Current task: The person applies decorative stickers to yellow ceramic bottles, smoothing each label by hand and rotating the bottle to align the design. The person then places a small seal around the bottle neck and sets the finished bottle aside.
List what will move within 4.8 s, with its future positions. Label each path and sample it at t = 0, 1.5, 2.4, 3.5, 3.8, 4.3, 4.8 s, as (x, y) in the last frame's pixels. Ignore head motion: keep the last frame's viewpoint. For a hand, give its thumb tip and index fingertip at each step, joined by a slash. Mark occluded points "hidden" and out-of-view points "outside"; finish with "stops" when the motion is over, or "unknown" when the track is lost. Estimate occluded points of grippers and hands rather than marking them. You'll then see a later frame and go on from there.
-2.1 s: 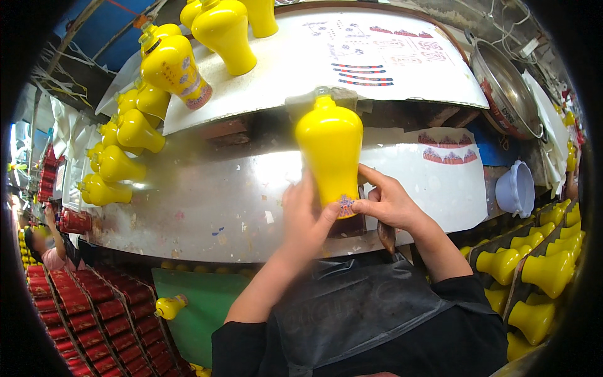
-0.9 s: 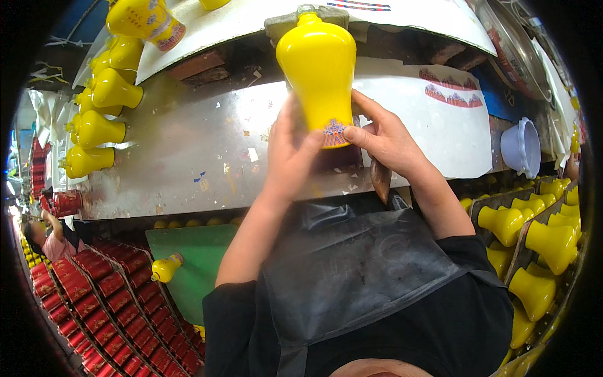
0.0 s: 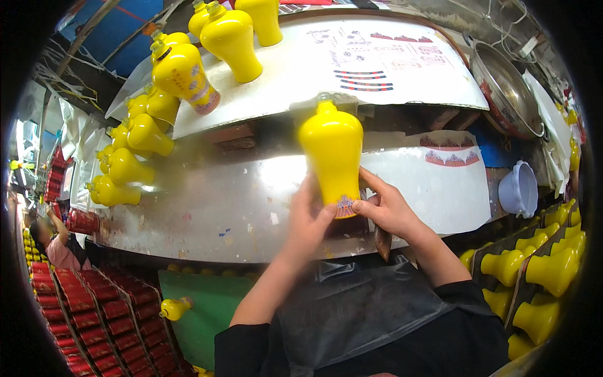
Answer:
brown flat scraper: (383, 240) (395, 206) (378, 229) (359, 178) (334, 202) (377, 227) (375, 230)
left hand: (336, 204)/(317, 167) (332, 202)/(314, 170) (331, 202)/(315, 170) (335, 227)/(321, 197) (328, 209)/(314, 180) (341, 211)/(323, 177) (318, 198)/(314, 174)
right hand: (353, 206)/(356, 168) (389, 157)/(374, 157) (361, 185)/(358, 172) (364, 192)/(358, 183) (345, 225)/(331, 217) (364, 188)/(366, 164) (352, 195)/(360, 159)

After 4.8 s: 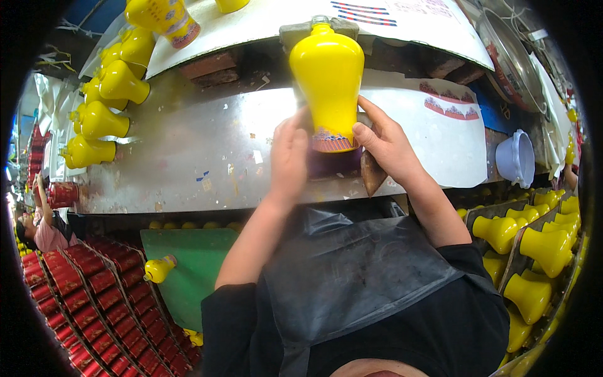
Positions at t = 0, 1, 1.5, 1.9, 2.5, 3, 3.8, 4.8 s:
brown flat scraper: (372, 172) (368, 172) (369, 171) (368, 171) (342, 122) (338, 134) (369, 200) (395, 175)
red and blue patterned decal strip: (332, 142) (335, 140) (333, 139) (334, 139) (337, 139) (324, 136) (337, 137) (354, 139)
left hand: (309, 132)/(303, 107) (332, 164)/(317, 129) (331, 164)/(312, 130) (333, 168)/(314, 131) (334, 167)/(314, 130) (330, 158)/(309, 123) (336, 140)/(313, 91) (337, 139)/(306, 96)
right hand: (348, 129)/(356, 94) (344, 132)/(355, 97) (345, 131)/(353, 97) (344, 132)/(354, 98) (357, 129)/(351, 109) (360, 130)/(344, 107) (369, 160)/(357, 129) (369, 132)/(369, 136)

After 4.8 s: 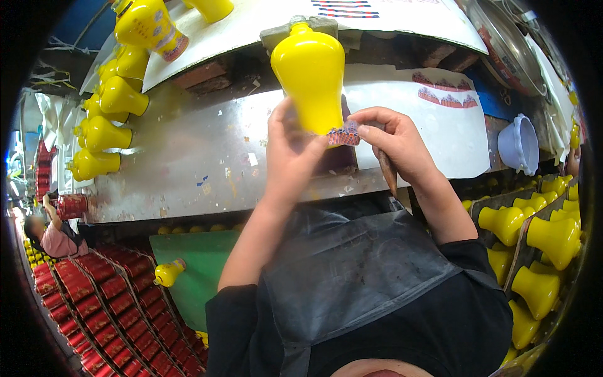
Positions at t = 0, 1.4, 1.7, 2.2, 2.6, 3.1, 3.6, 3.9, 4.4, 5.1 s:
brown flat scraper: (387, 170) (361, 175) (361, 174) (369, 167) (374, 169) (363, 172) (365, 167) (372, 159) (372, 168) (364, 171)
red and blue patterned decal strip: (343, 136) (332, 140) (329, 141) (338, 135) (326, 137) (328, 136) (331, 137) (328, 136) stops
right hand: (357, 128)/(358, 131) (334, 133)/(339, 104) (336, 131)/(339, 104) (339, 127)/(337, 103) (348, 126)/(341, 105) (338, 133)/(339, 105) (338, 125)/(337, 101) (338, 116)/(336, 97) (346, 123)/(336, 105) (334, 133)/(335, 109)

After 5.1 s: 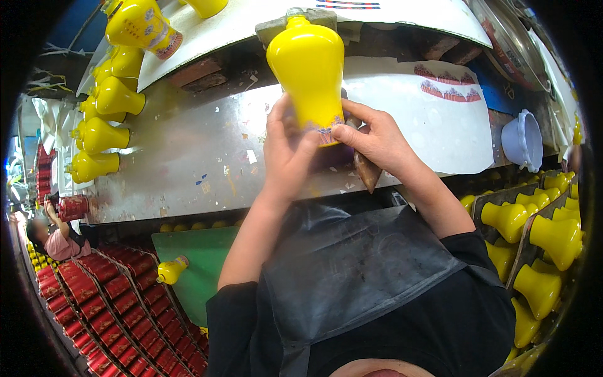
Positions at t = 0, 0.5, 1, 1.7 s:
brown flat scraper: (366, 168) (365, 168) (366, 168) (373, 130)
left hand: (314, 134)/(288, 96) (316, 134)/(288, 95) (316, 134)/(288, 95) (329, 138)/(288, 91)
right hand: (334, 129)/(335, 103) (333, 131)/(336, 103) (333, 131)/(337, 102) (360, 102)/(349, 97)

